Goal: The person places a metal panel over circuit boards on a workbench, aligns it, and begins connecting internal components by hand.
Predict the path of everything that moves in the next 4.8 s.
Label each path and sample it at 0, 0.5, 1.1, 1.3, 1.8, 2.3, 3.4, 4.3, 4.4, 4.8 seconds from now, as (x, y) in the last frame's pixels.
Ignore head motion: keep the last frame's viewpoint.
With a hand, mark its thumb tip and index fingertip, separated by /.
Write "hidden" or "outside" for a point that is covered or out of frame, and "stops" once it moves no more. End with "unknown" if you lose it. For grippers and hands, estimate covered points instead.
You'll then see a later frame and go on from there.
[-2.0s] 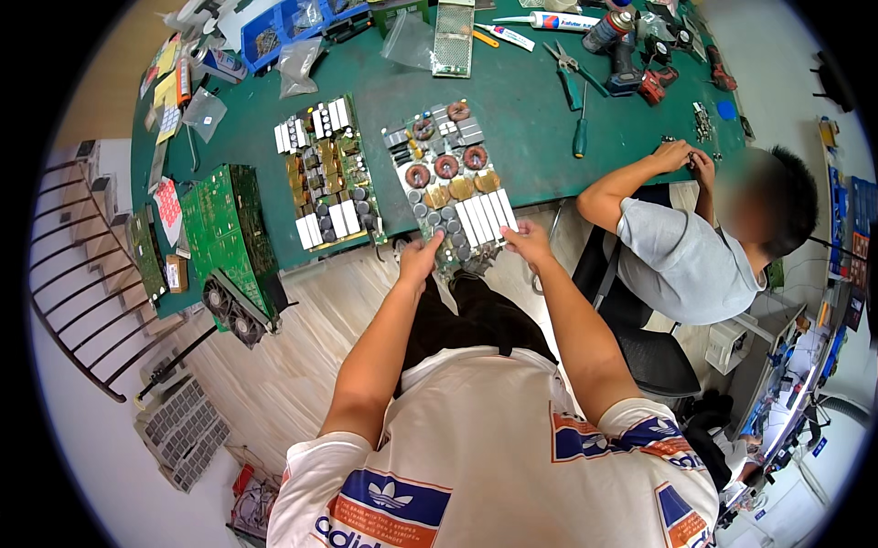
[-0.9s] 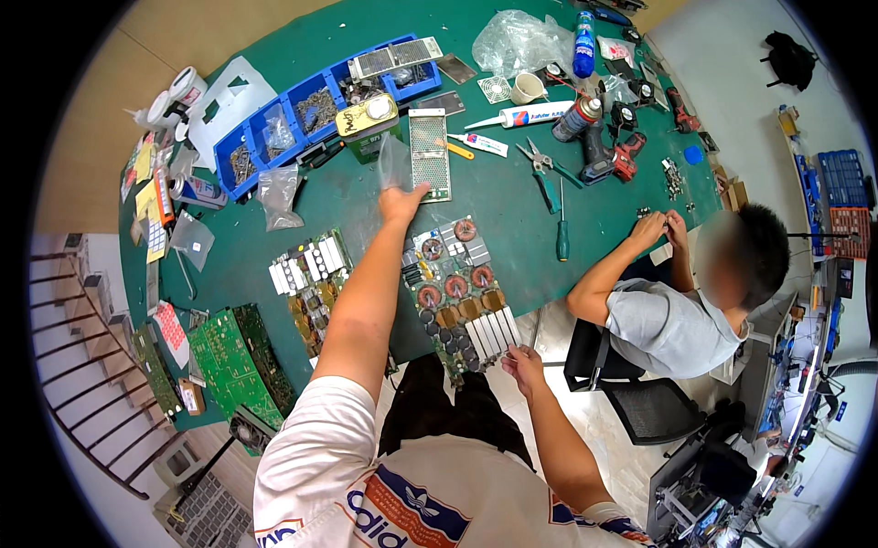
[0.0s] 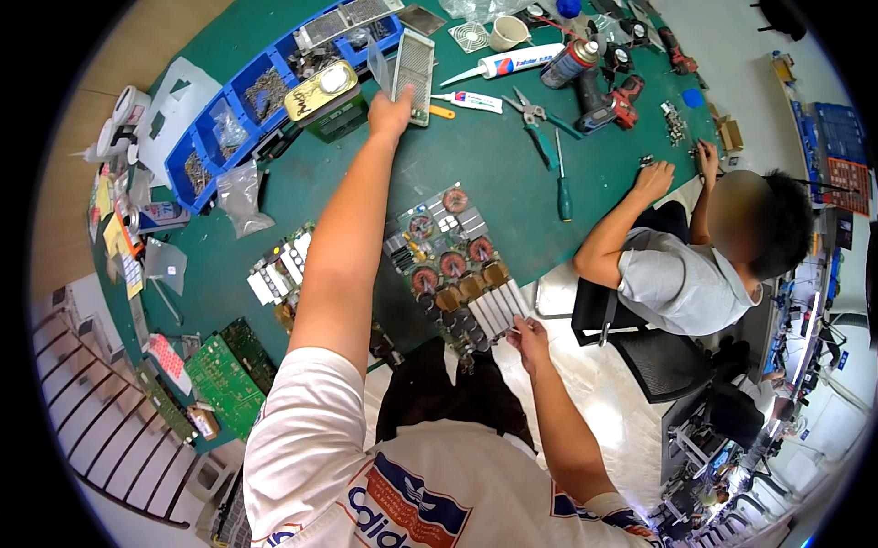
circuit board with copper ring coils: (456, 271) (456, 274) (441, 248) (442, 242) (441, 237) (439, 231) stops
left hand: (413, 90)/(393, 94) (447, 341)/(430, 329) (444, 327)/(431, 324) (452, 344)/(448, 339) (448, 337)/(449, 332) (450, 331)/(449, 322) (420, 431)/(423, 423) (363, 494)/(367, 497) (357, 488)/(362, 493) (342, 461)/(337, 470)
right hand: (516, 315)/(521, 316) (516, 305)/(513, 315) (503, 274)/(495, 290) (501, 268)/(495, 279) (495, 264)/(491, 272) (507, 249)/(503, 255) (515, 329)/(516, 329) (504, 405)/(507, 406) (503, 408)/(506, 407) (513, 421)/(516, 420)

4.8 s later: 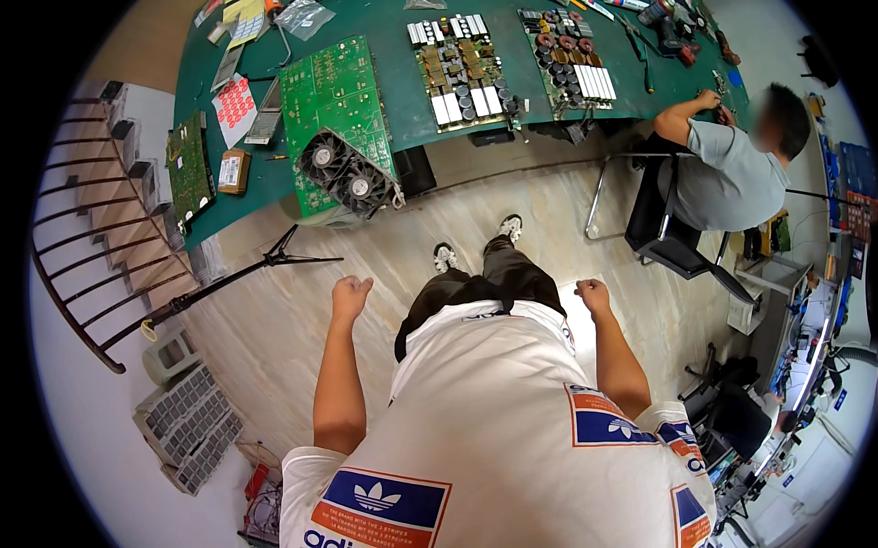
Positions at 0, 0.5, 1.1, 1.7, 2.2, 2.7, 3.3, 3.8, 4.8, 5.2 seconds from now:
left hand: (370, 283)/(356, 297) (408, 340)/(405, 339) (471, 228)/(463, 222) (515, 129)/(514, 101) (521, 128)/(512, 118) (516, 107)/(503, 99) (430, 67)/(428, 68) (457, 77)/(457, 79) outside outside
right hand: (577, 283)/(578, 287) (605, 267)/(603, 268) (605, 179)/(602, 177) (593, 168)/(590, 165) (596, 130)/(595, 129) (513, 42)/(512, 30) (474, 49)/(489, 35) (485, 41)/(491, 32) (492, 30)/(479, 10) (492, 30)/(477, 9)

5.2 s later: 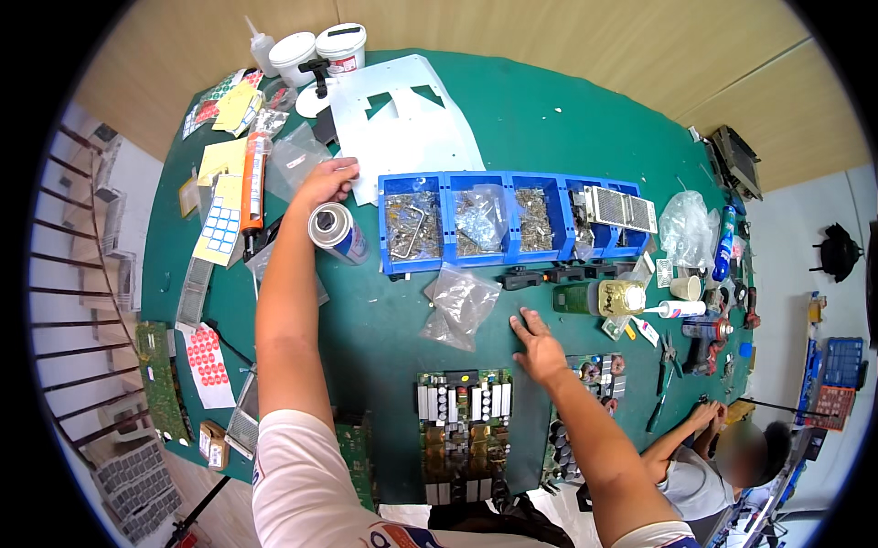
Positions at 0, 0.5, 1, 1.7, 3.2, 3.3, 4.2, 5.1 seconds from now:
white panel with two cutouts: (403, 121) (403, 122) (309, 72) outside (464, 424) (464, 424) (448, 425) (454, 434)
left hand: (358, 168)/(359, 163) (362, 160)/(363, 158) (271, 106)/(271, 99) outside (415, 472)/(393, 457) (417, 471)/(394, 456) (412, 471)/(378, 453) (433, 488)/(412, 466)
right hand: (519, 356)/(513, 317) (522, 355)/(516, 316) (526, 349)/(519, 309) (597, 495)/(601, 401) (497, 468)/(520, 439) (496, 469)/(519, 440) (487, 475)/(501, 453) (484, 482)/(504, 455)

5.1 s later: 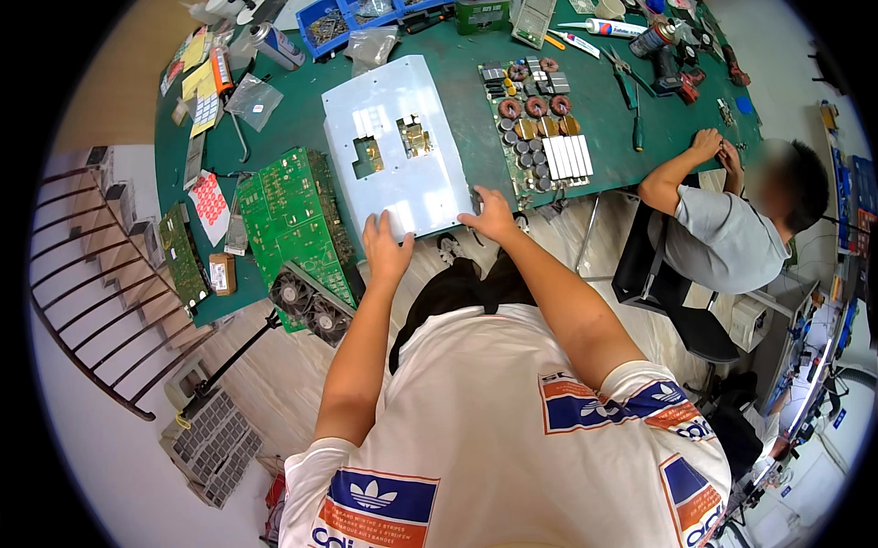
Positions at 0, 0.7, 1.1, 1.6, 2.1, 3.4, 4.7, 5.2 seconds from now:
white panel with two cutouts: (395, 148) (390, 141) (398, 142) (400, 141) (399, 141) (406, 146) (409, 63) (433, 90)
left hand: (408, 235)/(380, 212) (443, 220)/(455, 203) (456, 222)/(462, 211) (457, 219)/(464, 200) (410, 226)/(397, 210) (394, 200)/(367, 199) (423, 172)/(418, 156) (460, 238)/(451, 213)
right hand: (460, 218)/(477, 190) (476, 208)/(480, 203) (470, 208)/(472, 204) (466, 210)/(470, 205) (442, 172)/(460, 153) (450, 166)/(456, 151) (528, 70)/(516, 51) (566, 94)/(570, 84)

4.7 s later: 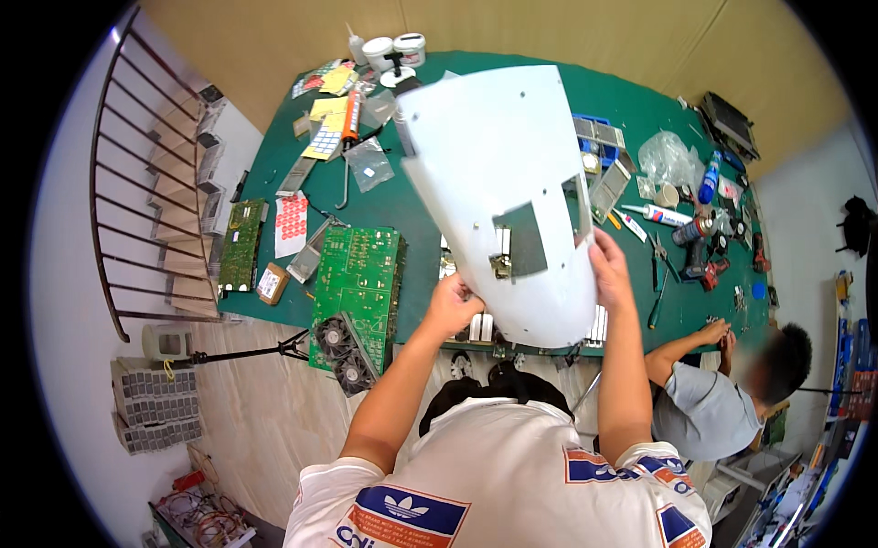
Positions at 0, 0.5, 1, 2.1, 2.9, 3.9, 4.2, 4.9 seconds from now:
white panel with two cutouts: (510, 212) (526, 252) (554, 264) (454, 266) (460, 286) stops
left hand: (487, 298)/(488, 284) (496, 356)/(495, 335) (454, 322)/(451, 314) (431, 294)/(416, 281) (438, 307)/(406, 289) (436, 312)/(406, 297) (430, 315)/(402, 306) (437, 310)/(419, 318)
right hand: (588, 250)/(585, 230) (606, 281)/(611, 275) (535, 299)/(524, 282) (483, 317)/(488, 305) (491, 324)/(500, 319) (494, 329)/(501, 325) (494, 310)/(509, 300) (496, 288)/(506, 288)

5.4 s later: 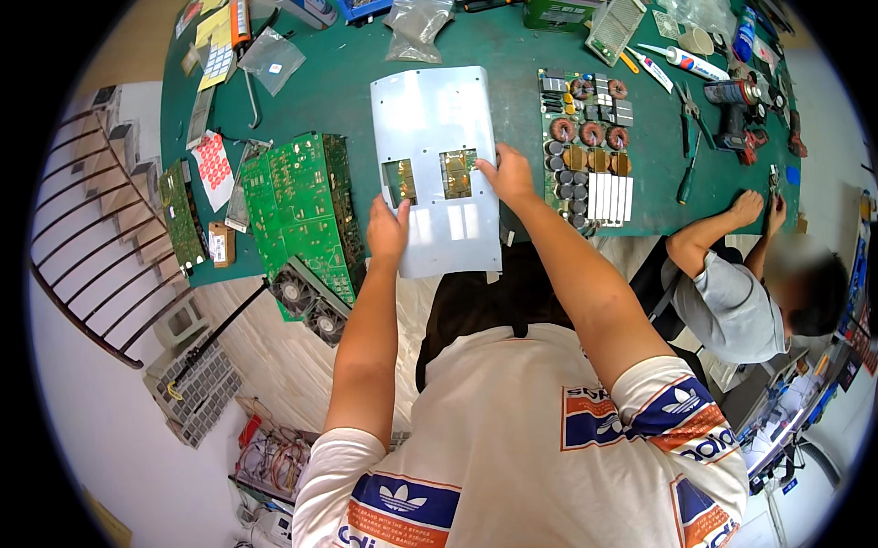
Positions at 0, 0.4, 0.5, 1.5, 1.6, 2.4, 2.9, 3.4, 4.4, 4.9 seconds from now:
circuit board with copper ring coils: (589, 151) (589, 151) (589, 151) (589, 151) (589, 151) (587, 157) (581, 176) (575, 170) (578, 166) (581, 173)
left hand: (405, 201)/(380, 195) (398, 206)/(381, 202) (396, 209)/(378, 206) (537, 273)/(526, 252) (548, 266)/(528, 241) (556, 235)/(541, 229) (549, 260)/(535, 254) (432, 250)/(433, 254) (432, 248)/(433, 250) (461, 278)/(462, 280)
right hand: (477, 163)/(494, 155) (479, 161)/(497, 153) (482, 160)/(500, 153) (610, 231)/(617, 230) (612, 220)/(623, 216) (586, 213)/(622, 195) (600, 221)/(619, 213) (599, 220)/(615, 212) (603, 222)/(616, 210) (605, 234)/(618, 226)

